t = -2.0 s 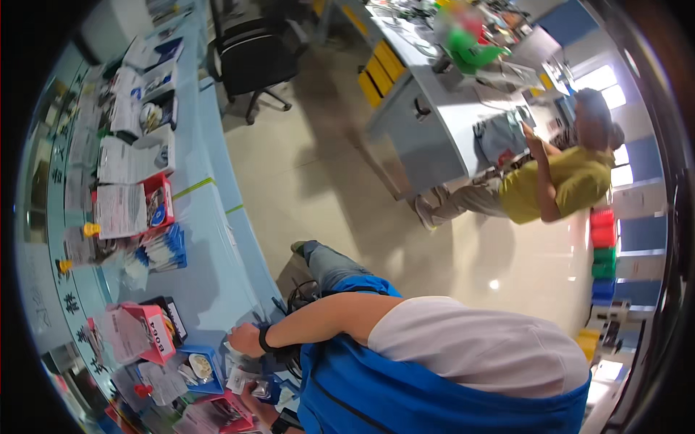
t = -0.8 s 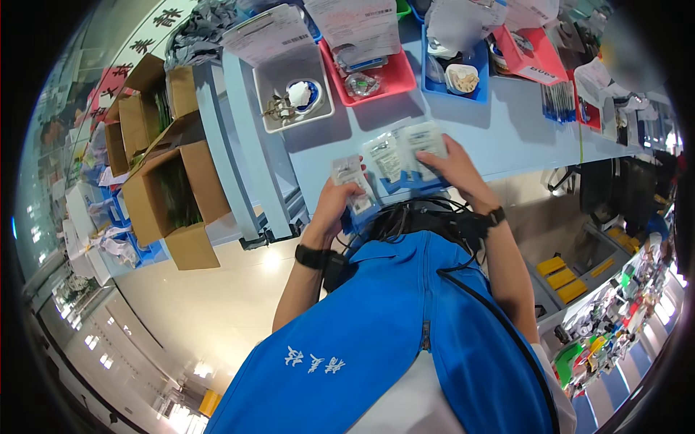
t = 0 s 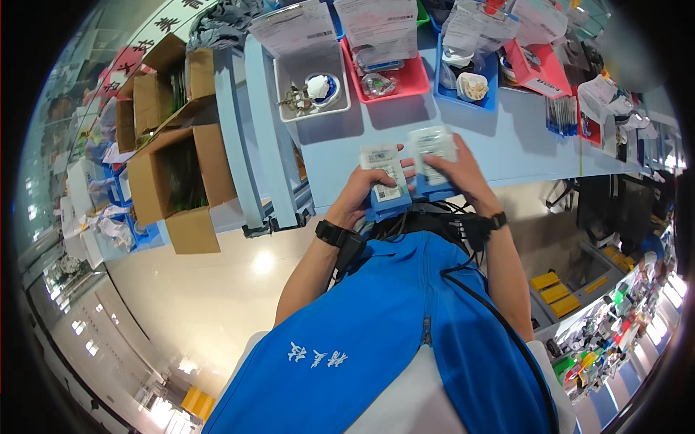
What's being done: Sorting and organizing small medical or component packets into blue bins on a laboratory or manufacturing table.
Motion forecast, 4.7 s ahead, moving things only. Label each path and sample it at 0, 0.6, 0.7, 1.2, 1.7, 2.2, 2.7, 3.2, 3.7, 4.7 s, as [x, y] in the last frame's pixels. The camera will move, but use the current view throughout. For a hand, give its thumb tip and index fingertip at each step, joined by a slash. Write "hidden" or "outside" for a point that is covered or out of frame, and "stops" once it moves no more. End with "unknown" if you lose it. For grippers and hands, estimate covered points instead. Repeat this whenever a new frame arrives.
stack of white and blue packets: [386, 179] [412, 273] [402, 289] [290, 336] [204, 331] [148, 294] [127, 262] [113, 258] [117, 266] [113, 259]
left hand: [393, 183]/[402, 148] [423, 283]/[407, 220] [407, 303]/[398, 237] [294, 345]/[295, 301] [203, 334]/[201, 299] [141, 298]/[144, 268] [121, 264]/[131, 242] [104, 262]/[114, 236] [106, 267]/[114, 243] [108, 261]/[112, 237]
right hand: [431, 158]/[440, 136] [431, 257]/[419, 216] [418, 283]/[409, 235] [296, 339]/[267, 314] [204, 337]/[188, 306] [150, 299]/[144, 276] [127, 268]/[128, 247] [116, 264]/[116, 249] [118, 266]/[121, 248] [114, 266]/[119, 254]

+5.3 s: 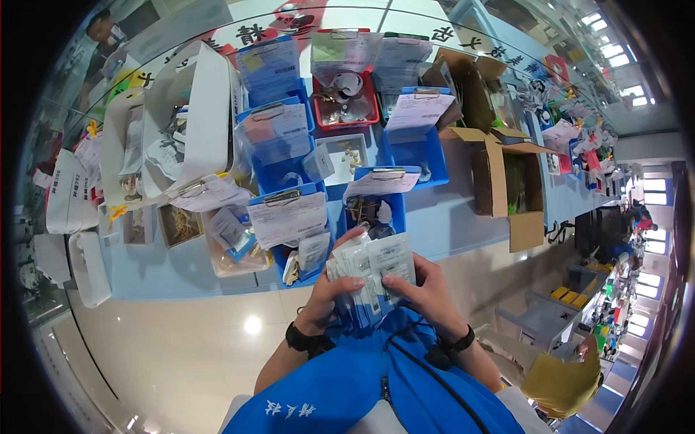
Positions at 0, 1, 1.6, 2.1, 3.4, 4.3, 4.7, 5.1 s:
stack of white and blue packets: [369, 277] [364, 277] [343, 274] [333, 278] [376, 311] [417, 299] [422, 297] [431, 293]
left hand: [362, 284]/[364, 231] [355, 286]/[358, 233] [331, 280]/[329, 225] [320, 289]/[313, 224] [375, 318]/[380, 262] [420, 315]/[411, 276] [432, 312]/[419, 272] [442, 305]/[427, 268]
right hand: [390, 279]/[389, 261] [392, 277]/[391, 257] [412, 268]/[408, 248] [416, 276]/[412, 253] [412, 306]/[405, 278] [462, 288]/[447, 270] [479, 268]/[461, 255] [459, 289]/[446, 269]

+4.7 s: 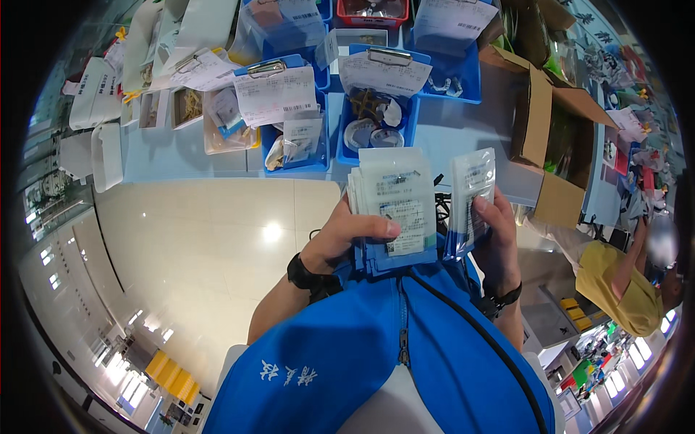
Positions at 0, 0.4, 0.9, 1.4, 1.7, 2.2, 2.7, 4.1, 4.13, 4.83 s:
stack of white and blue packets: [395, 212] [407, 209] [391, 208] [415, 216] [408, 215] [382, 214] [401, 205] [401, 196] stops
left hand: [396, 230]/[404, 181] [412, 226]/[413, 177] [402, 227]/[415, 182] [411, 249]/[420, 194] [398, 223]/[401, 188] [371, 221]/[403, 155] [386, 211]/[402, 151] [397, 194]/[406, 149] [394, 198]/[406, 154] [397, 184]/[400, 159]
right hand: [481, 201]/[464, 180] [444, 216]/[440, 189] [475, 205]/[464, 177] [437, 217]/[430, 195] [436, 209]/[429, 190] [484, 183]/[467, 166] [440, 207]/[428, 188] [434, 190]/[427, 175] [434, 189]/[427, 175] [444, 182]/[437, 171]

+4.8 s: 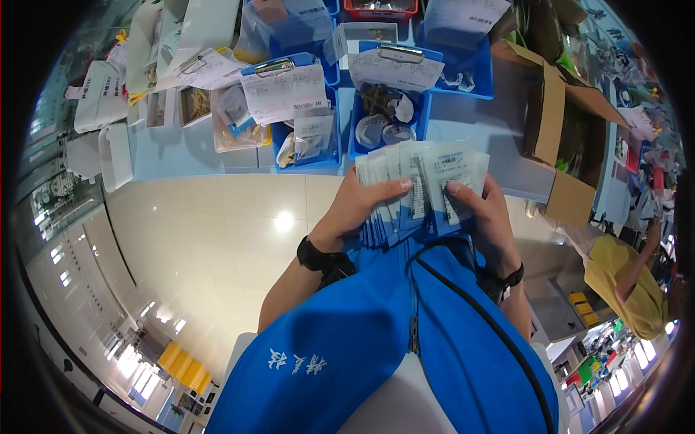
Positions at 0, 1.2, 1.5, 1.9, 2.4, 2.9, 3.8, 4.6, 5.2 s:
stack of white and blue packets: [415, 192] [382, 185] [382, 182] [380, 180] [352, 178] [351, 194] [380, 207] [391, 210] [391, 211]
single white and blue packet: hidden [403, 173] [415, 167] [397, 166] [397, 150] [387, 121] [393, 123] stops
left hand: [410, 184]/[413, 157] [373, 164]/[385, 148] [367, 155]/[390, 148] [371, 158]/[390, 152] [360, 154]/[371, 138] [330, 174]/[371, 149] [369, 199]/[386, 171] [370, 210]/[384, 184] [387, 214]/[393, 182]
right hand: [458, 182]/[450, 170] [458, 172]/[449, 161] [467, 166]/[454, 160] [452, 169]/[444, 160] [443, 152]/[439, 146] [425, 127]/[428, 121] [415, 203]/[409, 184] [448, 192]/[434, 182] [438, 197]/[428, 187]

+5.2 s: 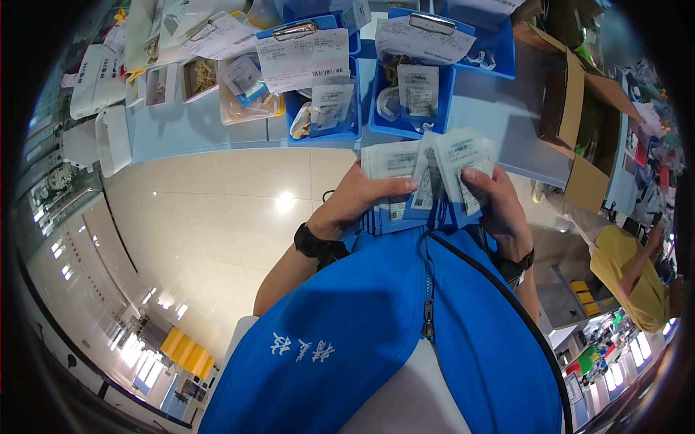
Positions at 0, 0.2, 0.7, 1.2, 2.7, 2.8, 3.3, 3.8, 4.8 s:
left hand: [417, 187]/[419, 154] [407, 192]/[413, 156] [398, 178]/[412, 164] [418, 187]/[418, 160] [421, 184]/[417, 158] [418, 183]/[414, 159] [411, 181]/[412, 156] [409, 175]/[411, 161] [397, 176]/[405, 155]
right hand: [469, 171]/[454, 162] [474, 171]/[458, 162] [468, 175]/[453, 165] [462, 176]/[449, 161] [463, 172]/[448, 158] [466, 171]/[451, 157] [468, 171]/[451, 159] [464, 175]/[452, 160] [446, 175]/[430, 161]

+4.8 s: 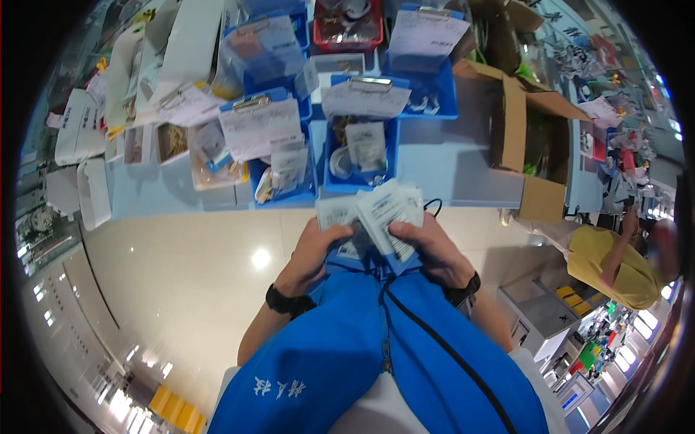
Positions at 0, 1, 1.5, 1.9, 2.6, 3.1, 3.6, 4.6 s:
stack of white and blue packets: [371, 226] [365, 219] [359, 219] [378, 234] [414, 255] [407, 249] [383, 246] [365, 241]
left hand: [352, 232]/[359, 211] [367, 233]/[374, 200] [372, 235]/[380, 202] [384, 237]/[398, 220] [422, 261]/[428, 229] [409, 256]/[418, 214] [377, 256]/[387, 212] [352, 238]/[368, 213]
right hand: [394, 226]/[382, 214] [383, 219]/[373, 212] [384, 218]/[377, 201] [398, 234]/[395, 218] [437, 247]/[421, 232] [432, 253]/[436, 222] [423, 247]/[421, 220] [424, 234]/[419, 206]

